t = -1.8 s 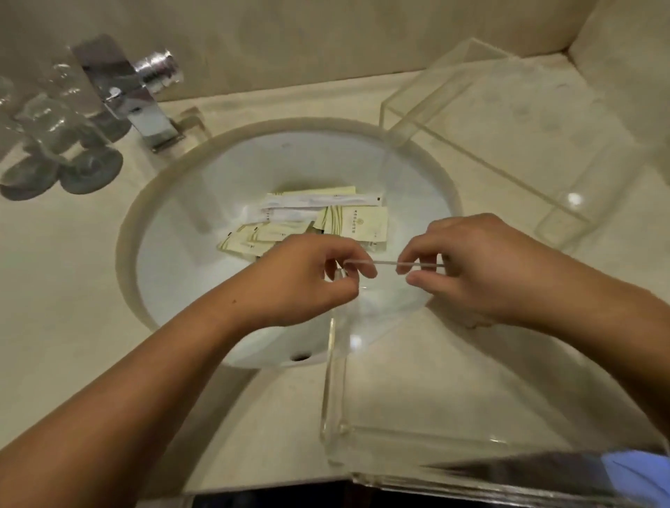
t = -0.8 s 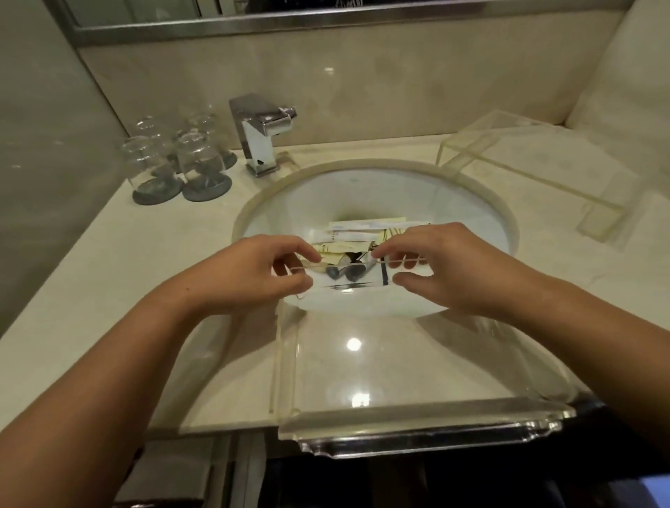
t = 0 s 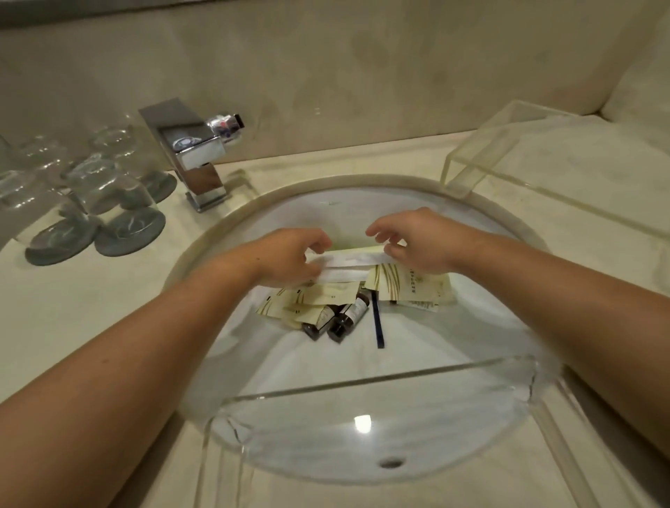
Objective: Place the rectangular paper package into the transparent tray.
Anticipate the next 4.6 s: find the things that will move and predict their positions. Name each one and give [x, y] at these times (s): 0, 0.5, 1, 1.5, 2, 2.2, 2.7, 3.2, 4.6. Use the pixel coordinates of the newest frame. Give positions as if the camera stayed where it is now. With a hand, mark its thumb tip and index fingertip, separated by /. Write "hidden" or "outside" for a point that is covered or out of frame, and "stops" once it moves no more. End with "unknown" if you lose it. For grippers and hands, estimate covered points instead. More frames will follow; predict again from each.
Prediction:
long pale yellow paper package: [351, 253] [351, 253] [344, 257] [345, 266] [347, 271] [347, 261] [348, 234] [361, 281] [348, 432]
left hand: [323, 264]/[331, 245] [338, 275]/[339, 284] [319, 268]/[325, 243] [323, 268]/[338, 246] [327, 274]/[336, 247] [319, 261]/[333, 242] [311, 235]/[318, 206] [289, 295]/[299, 263] outside/[310, 452]
right hand: [388, 243]/[368, 231] [378, 267]/[361, 243] [381, 258]/[360, 242] [363, 282]/[353, 248] [370, 270]/[354, 248] [377, 250]/[357, 240] [380, 226]/[368, 215] [418, 275]/[394, 256] [397, 471]/[372, 430]

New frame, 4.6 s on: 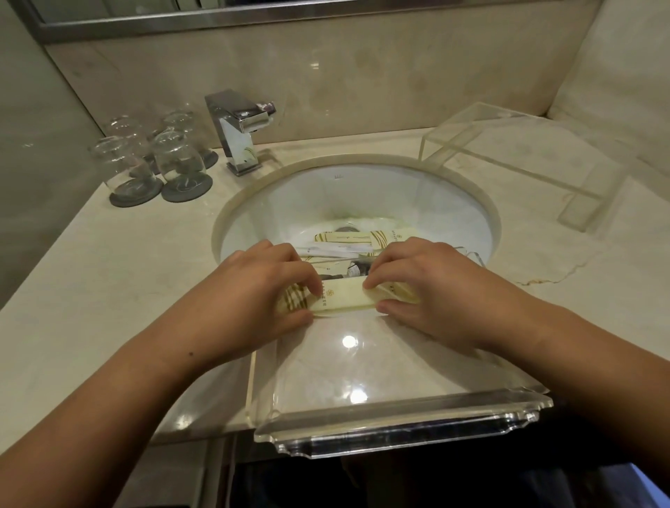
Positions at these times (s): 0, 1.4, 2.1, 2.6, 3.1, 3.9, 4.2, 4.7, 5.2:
long pale yellow paper package: [348, 238] [348, 238] [355, 236] [352, 232] [349, 221] [339, 193] [340, 206] [342, 265] [346, 295]
left hand: [317, 319]/[324, 294] [335, 239]/[342, 238] [336, 248]/[343, 257] [332, 233]/[332, 228] [330, 226]/[332, 209] [309, 197]/[317, 182] [302, 212]/[314, 195] [306, 287]/[314, 254] [316, 330]/[327, 291]
right hand: [377, 307]/[363, 288] [378, 229]/[362, 222] [365, 246]/[353, 224] [370, 234]/[355, 216] [366, 218]/[351, 200] [357, 217]/[349, 170] [367, 225]/[351, 178] [376, 279]/[355, 241] [374, 313]/[350, 269]

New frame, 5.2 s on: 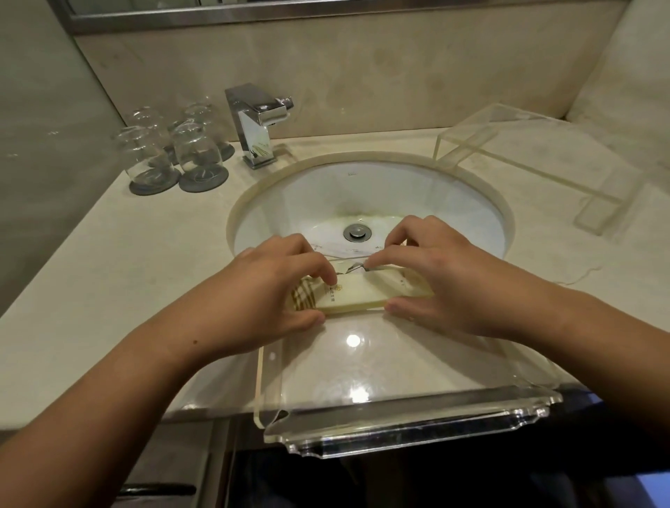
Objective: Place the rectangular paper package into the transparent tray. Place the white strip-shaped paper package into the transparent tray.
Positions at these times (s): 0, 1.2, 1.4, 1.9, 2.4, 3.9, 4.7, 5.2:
white strip-shaped paper package: [339, 251] [339, 251] [339, 251] [339, 251] [341, 255] [341, 217] [379, 253] [406, 334]
white strip-shaped paper package: [358, 251] [358, 251] [358, 251] [358, 251] [356, 250] [361, 170] [401, 192] [403, 250]
left hand: [328, 321]/[339, 284] [307, 228]/[314, 223] [313, 237]/[320, 226] [316, 245]/[323, 225] [313, 253]/[322, 232] [292, 214]/[303, 183] [311, 268]/[315, 232] [324, 349]/[330, 320]
right hand: [386, 307]/[363, 263] [398, 224]/[385, 214] [395, 227]/[383, 218] [380, 245]/[364, 235] [383, 259]/[367, 238] [399, 175]/[391, 157] [470, 203]/[449, 184] [472, 255]/[447, 245]

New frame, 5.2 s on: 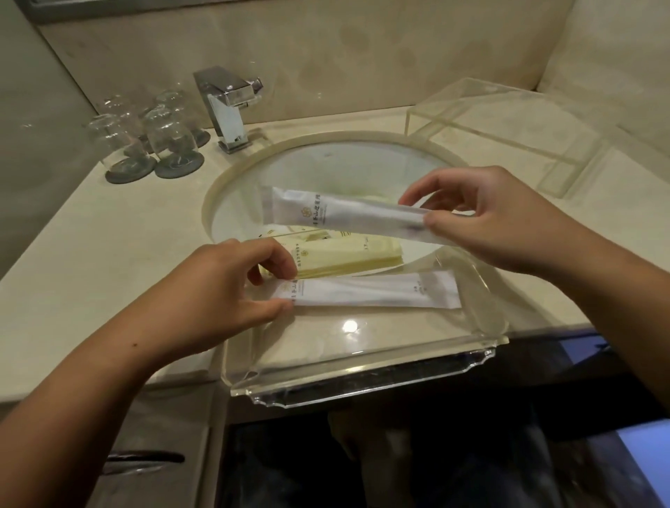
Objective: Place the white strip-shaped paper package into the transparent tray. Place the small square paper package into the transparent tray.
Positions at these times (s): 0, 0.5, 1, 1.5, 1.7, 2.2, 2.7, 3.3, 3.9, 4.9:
white strip-shaped paper package: [361, 291] [355, 300] [355, 300] [348, 293] [347, 292] [353, 286] stops
white strip-shaped paper package: [361, 216] [356, 263] [355, 288] [349, 282] stops
left hand: [289, 313]/[293, 285] [281, 304]/[279, 266] [302, 316]/[307, 291] [299, 307]/[303, 280] [299, 304]/[303, 278] [294, 265]/[299, 249] [262, 194]/[274, 189] [311, 209]/[316, 199] [352, 224]/[348, 215] [346, 217]/[346, 204]
right hand: [423, 214]/[399, 206] [396, 254]/[388, 251] [386, 288]/[376, 270] [383, 297]/[373, 278] [384, 296]/[372, 276] [371, 258]/[359, 241] [363, 187]/[353, 182] [371, 207]/[361, 197] [389, 215]/[369, 200] [383, 210]/[377, 203]

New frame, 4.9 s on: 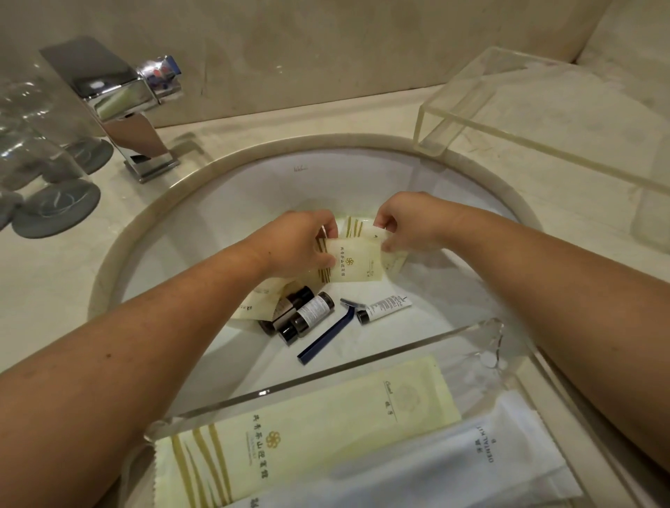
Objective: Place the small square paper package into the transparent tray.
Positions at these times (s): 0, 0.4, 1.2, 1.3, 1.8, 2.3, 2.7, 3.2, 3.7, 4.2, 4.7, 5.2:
small square yellow paper packages: [354, 258] [350, 226] [345, 321] [342, 380] outside outside outside outside outside outside stops
left hand: [334, 260]/[332, 240] [325, 226]/[324, 188] [312, 328]/[305, 276] [308, 384]/[301, 307] outside outside outside outside outside outside [185, 342]/[200, 305] [238, 318]/[251, 259]
right hand: [384, 247]/[376, 237] [376, 212]/[362, 209] [396, 254]/[361, 238] [385, 322]/[346, 273] outside outside outside outside outside outside [272, 328]/[264, 305] [324, 283]/[307, 267]

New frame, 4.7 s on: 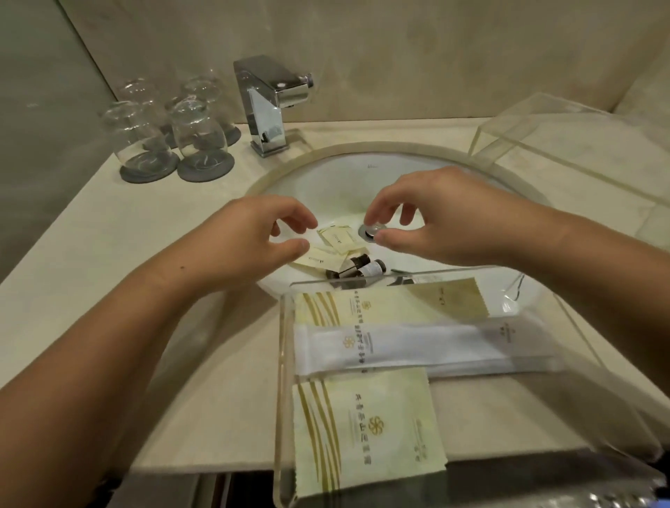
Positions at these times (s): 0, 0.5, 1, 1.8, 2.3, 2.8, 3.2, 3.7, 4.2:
small square yellow paper packages: [331, 249] [331, 249] [334, 240] [344, 212] [361, 194] [417, 228] [475, 298] [510, 398] [500, 411]
left hand: [311, 242]/[321, 223] [318, 259]/[330, 221] [311, 269]/[333, 227] [338, 228]/[342, 194] [352, 215]/[347, 203] [414, 245]/[402, 218] [447, 281]/[452, 255] [479, 370]/[472, 356] [444, 396]/[442, 347]
right hand: [373, 234]/[366, 225] [385, 244]/[373, 233] [371, 251]/[349, 230] [374, 212]/[363, 211] [390, 173]/[380, 187] [424, 221]/[410, 193] [485, 284]/[470, 256] [524, 381]/[494, 343] [518, 420]/[478, 365]

